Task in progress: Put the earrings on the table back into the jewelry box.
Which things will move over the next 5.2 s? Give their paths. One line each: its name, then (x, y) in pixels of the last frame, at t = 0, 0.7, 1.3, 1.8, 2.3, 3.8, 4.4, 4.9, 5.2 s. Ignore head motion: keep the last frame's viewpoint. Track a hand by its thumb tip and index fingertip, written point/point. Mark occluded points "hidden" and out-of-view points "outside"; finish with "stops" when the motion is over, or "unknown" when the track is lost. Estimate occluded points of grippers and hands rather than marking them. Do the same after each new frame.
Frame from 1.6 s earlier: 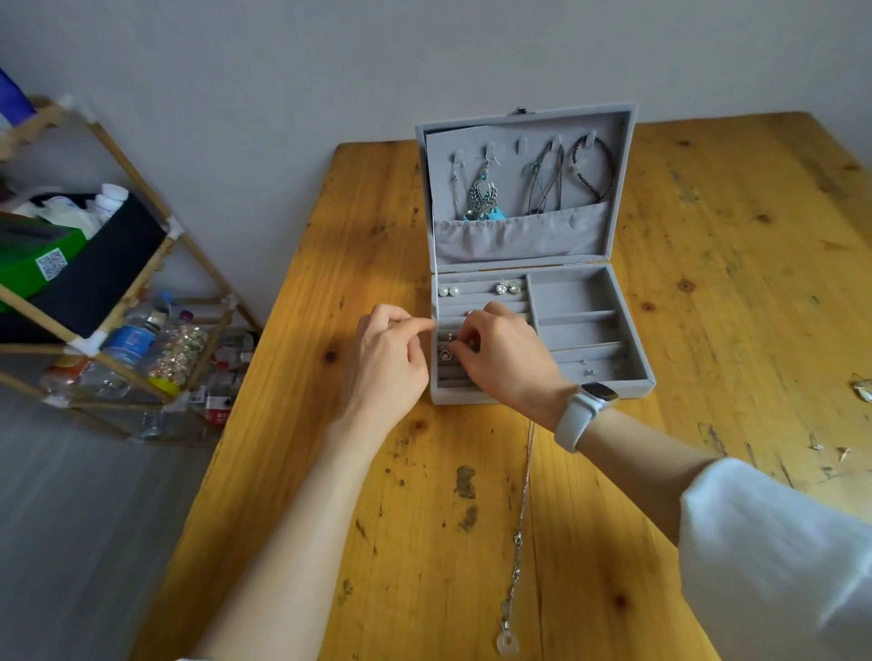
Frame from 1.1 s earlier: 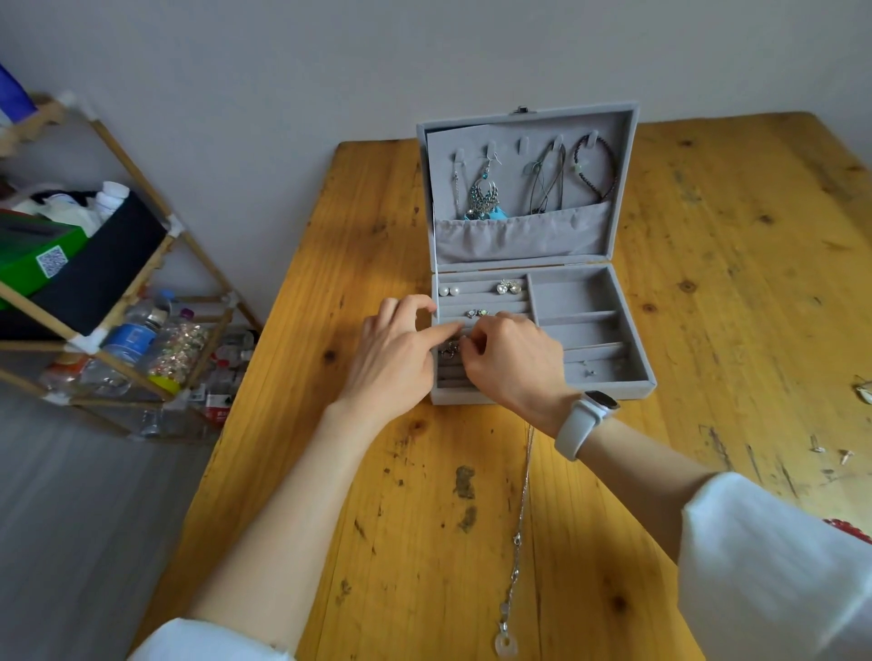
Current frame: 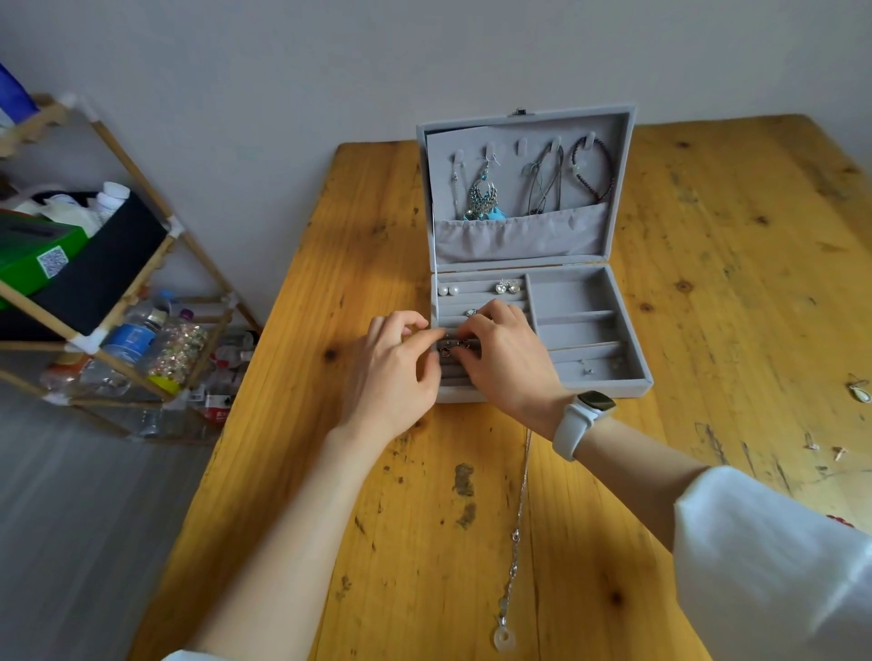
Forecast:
small stud earring: (811, 444) (811, 444) (811, 444) (811, 444) (811, 444) hidden (811, 439) (727, 420) (548, 400)
small stud earring: (838, 452) (838, 452) (838, 452) (838, 452) (838, 452) (838, 452) outside (860, 431) (639, 392)
left hand: (435, 349)/(441, 333) (443, 344)/(445, 331) (439, 351)/(443, 340) (436, 354)/(443, 334) (433, 358)/(440, 339) (745, 461)/(751, 441) (814, 443)/(810, 425) (709, 412)/(732, 411) (531, 412)/(545, 390)
right hand: (457, 338)/(460, 324) (473, 328)/(460, 315) (487, 327)/(469, 319) (472, 338)/(447, 323) (479, 343)/(460, 335) outside/(851, 427) outside (836, 423)/(828, 419) (632, 389)/(627, 392)

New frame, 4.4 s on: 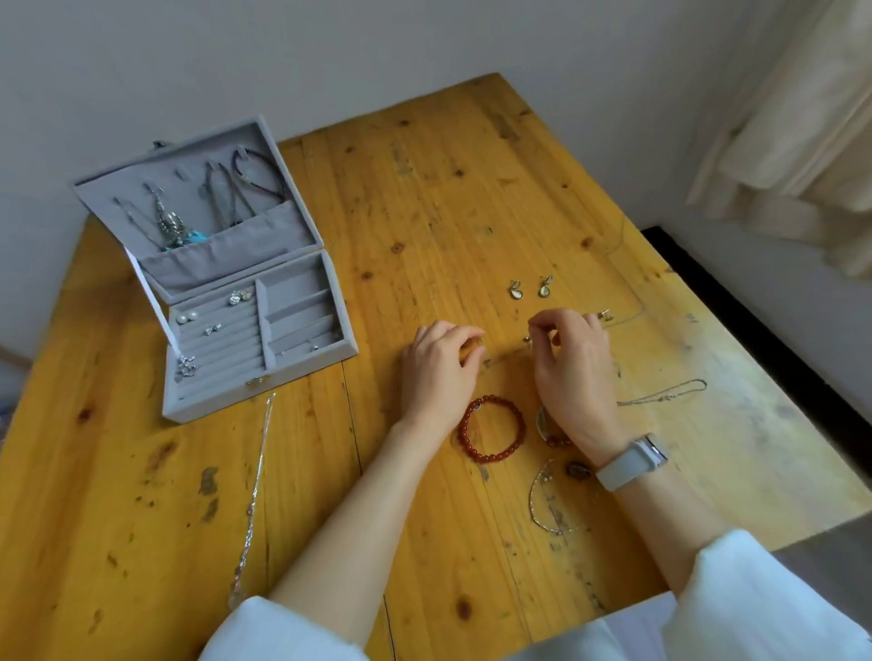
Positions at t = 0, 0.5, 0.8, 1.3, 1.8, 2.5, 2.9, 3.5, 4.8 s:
small stud earring: (481, 341) (368, 353) (209, 390) (159, 395) (192, 364) (217, 362) (211, 368) stops
small stud earring: (529, 338) (439, 330) (286, 356) (231, 372) (246, 352) (251, 355) (250, 351) (219, 363) (219, 366)
left hand: (478, 343)/(480, 330) (365, 350)/(368, 345) (213, 403)/(214, 382) (160, 398)/(157, 384) (198, 366)/(199, 360) (220, 360)/(219, 357) (217, 371)/(216, 371) (202, 386)/(217, 374) (201, 388)/(215, 377)
right hand: (537, 329)/(533, 326) (442, 327)/(437, 327) (296, 355)/(290, 359) (243, 368)/(232, 369) (259, 348)/(252, 347) (259, 349)/(252, 348) (259, 349)/(253, 346) (224, 353)/(224, 352) (220, 354)/(218, 352)

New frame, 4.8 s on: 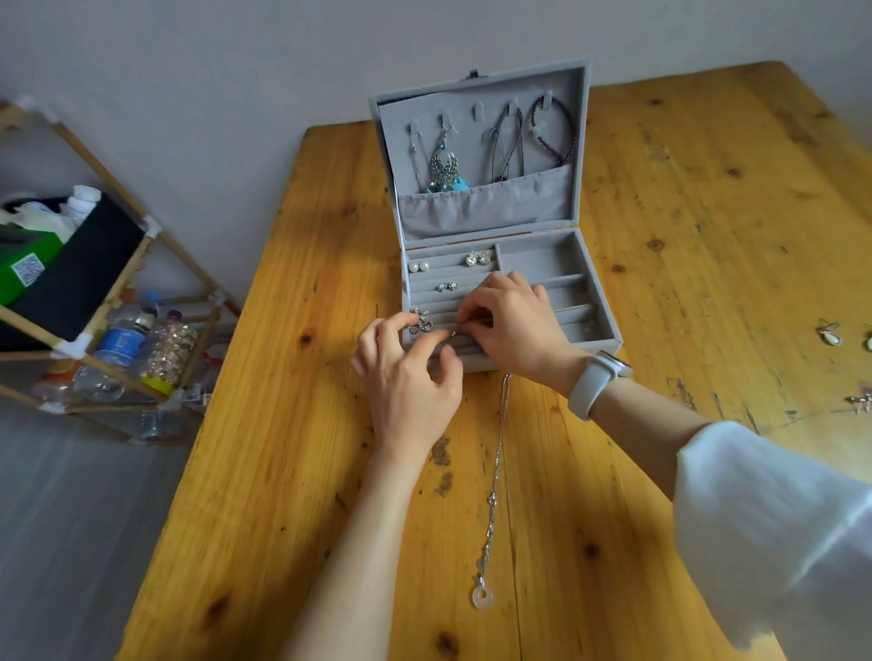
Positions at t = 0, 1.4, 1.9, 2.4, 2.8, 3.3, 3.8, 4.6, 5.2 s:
small silver earring: (854, 401) (854, 401) (854, 401) (854, 401) (847, 398) (620, 344) (462, 325) (425, 338) (415, 343)
small silver earring: (867, 399) (867, 399) (867, 399) outside outside (764, 348) (553, 319) (543, 318) (540, 319)
left hand: (442, 347)/(448, 338) (508, 328)/(505, 299) (733, 383)/(730, 349) (799, 373)/(790, 346) (863, 392)/(853, 389) (615, 345)/(625, 330) (458, 328)/(470, 315) (418, 333)/(432, 331) (415, 333)/(421, 327)
right hand: (461, 316)/(455, 312) (607, 338)/(575, 328) outside/(866, 363) outside outside (759, 338)/(769, 361) (556, 310)/(556, 328) (546, 311)/(543, 321) (542, 312)/(539, 321)

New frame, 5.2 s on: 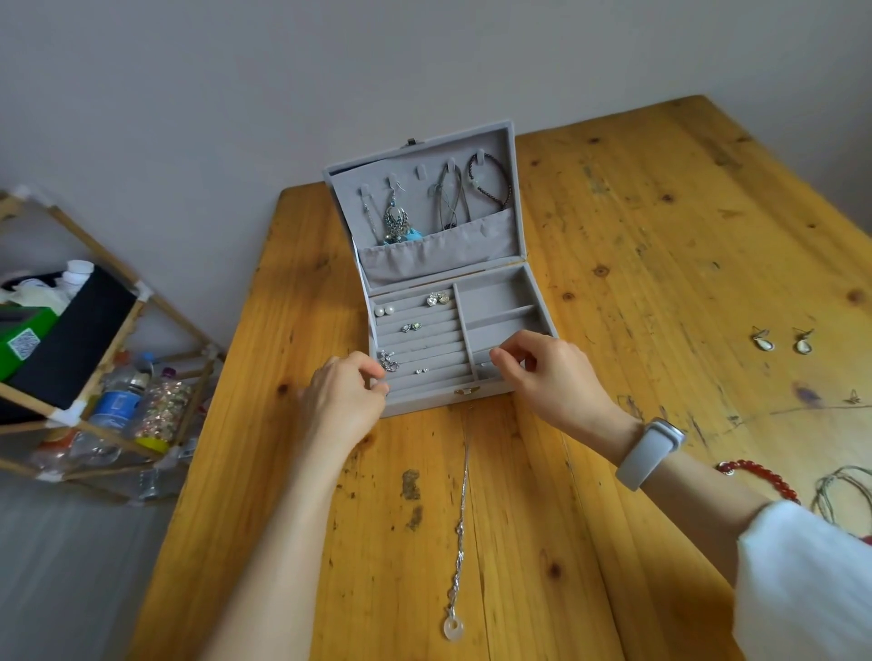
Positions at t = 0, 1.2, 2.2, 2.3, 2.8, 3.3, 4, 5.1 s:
small silver earring: (492, 352) (395, 386) stops
tiny stud earring: (850, 399) (850, 399) (850, 399) (850, 399) (853, 400) (857, 400) (429, 376) (399, 384)
tiny stud earring: outside outside outside outside outside outside (533, 369) (426, 372)
left hand: (381, 374)/(386, 368) (371, 399)/(373, 372) (383, 403)/(383, 380) (441, 391)/(441, 367) (769, 386)/(760, 355) (861, 384)/(855, 381) (420, 383)/(435, 378) (394, 397)/(400, 382)
right hand: (492, 345)/(492, 353) (402, 375)/(396, 378) (506, 384)/(486, 380) (566, 383)/(543, 381) outside/(871, 374) outside (549, 374)/(535, 370) (435, 365)/(427, 364)

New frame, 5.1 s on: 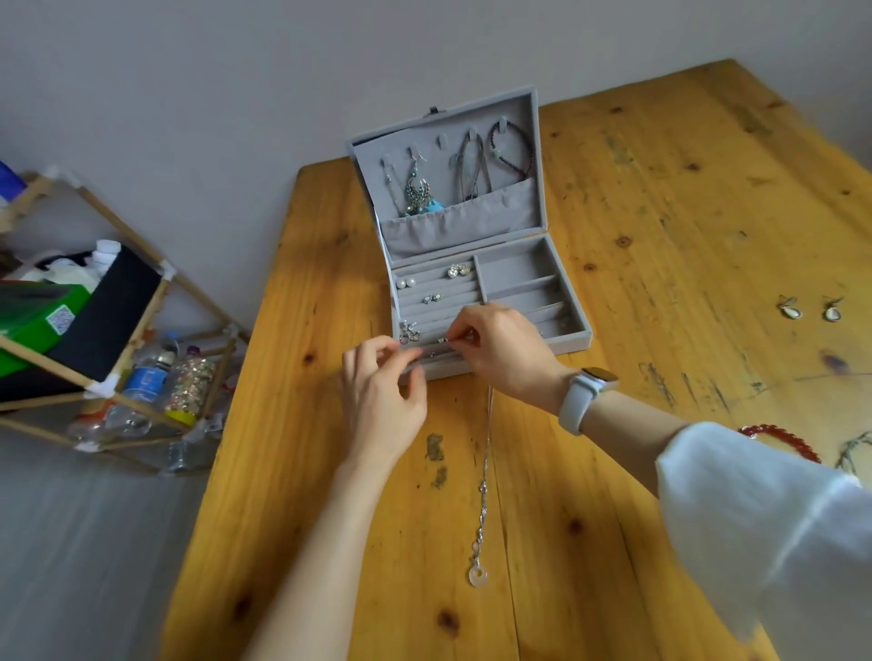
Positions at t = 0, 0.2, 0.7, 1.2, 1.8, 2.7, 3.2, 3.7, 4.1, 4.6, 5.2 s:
tiny stud earring: (448, 341) (434, 350) (438, 344) (437, 349) stops
tiny metal earring: hidden hidden hidden hidden hidden (836, 331) (473, 330) (464, 345) stops
tiny metal earring: outside outside outside outside outside outside (598, 324) (566, 329) (562, 327) (473, 340) (466, 344)
left hand: (417, 364)/(422, 352) (417, 376)/(424, 358) (417, 376)/(419, 353) (439, 374)/(441, 347) (817, 366)/(804, 333) (824, 334)/(850, 332) (470, 332)/(479, 322) (459, 338)/(471, 341) (467, 337)/(469, 338) (438, 369)/(418, 335) (443, 376)/(412, 335)
right hand: (457, 333)/(449, 333) (446, 338)/(436, 341) (449, 337)/(437, 340) (493, 350)/(462, 336) outside outside (601, 325)/(599, 326) (569, 326)/(563, 326) (566, 326)/(560, 324) (480, 336)/(473, 341) (471, 333)/(463, 338)

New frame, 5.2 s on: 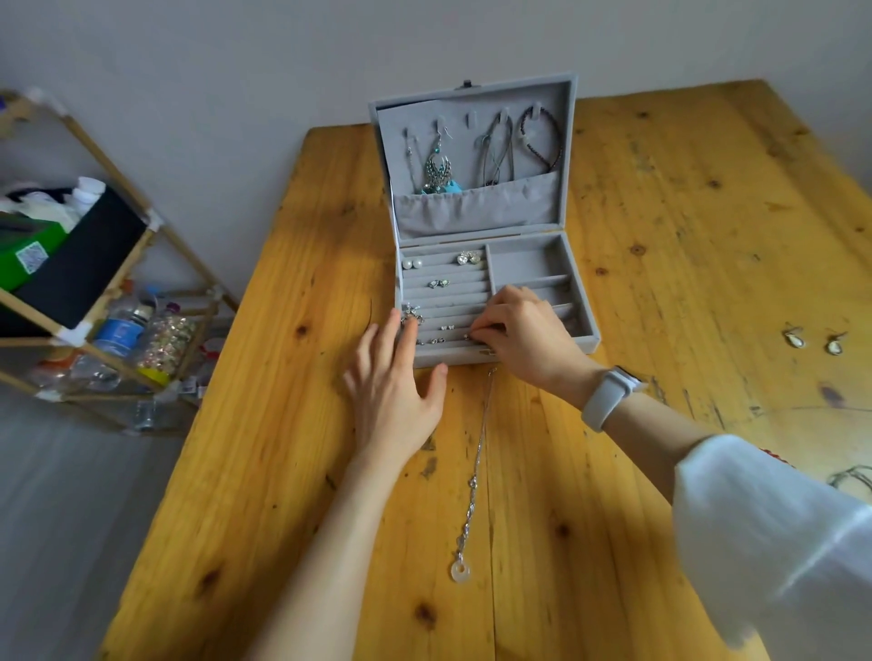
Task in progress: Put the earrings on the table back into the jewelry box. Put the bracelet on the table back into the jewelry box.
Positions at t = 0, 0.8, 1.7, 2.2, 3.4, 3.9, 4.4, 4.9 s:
red bead bracelet: (774, 457) (774, 457) (696, 358) (515, 257) (530, 262) stops
cord bracelet with red beads: (852, 481) (852, 481) (777, 397) (670, 326) (552, 236) (527, 261) (534, 261) (534, 261)
left hand: (444, 365)/(415, 318) (633, 426)/(621, 403) (680, 327)/(690, 332) (519, 241)/(531, 228) (503, 276)/(503, 270) (531, 284)/(519, 264) (731, 420)/(710, 387) (788, 546)/(761, 483)
right hand: (476, 323)/(466, 327) (763, 387)/(729, 378) (785, 370)/(780, 374) (678, 304)/(670, 310) (569, 217)/(562, 212) (553, 247)/(550, 246) (824, 373)/(783, 359) outside

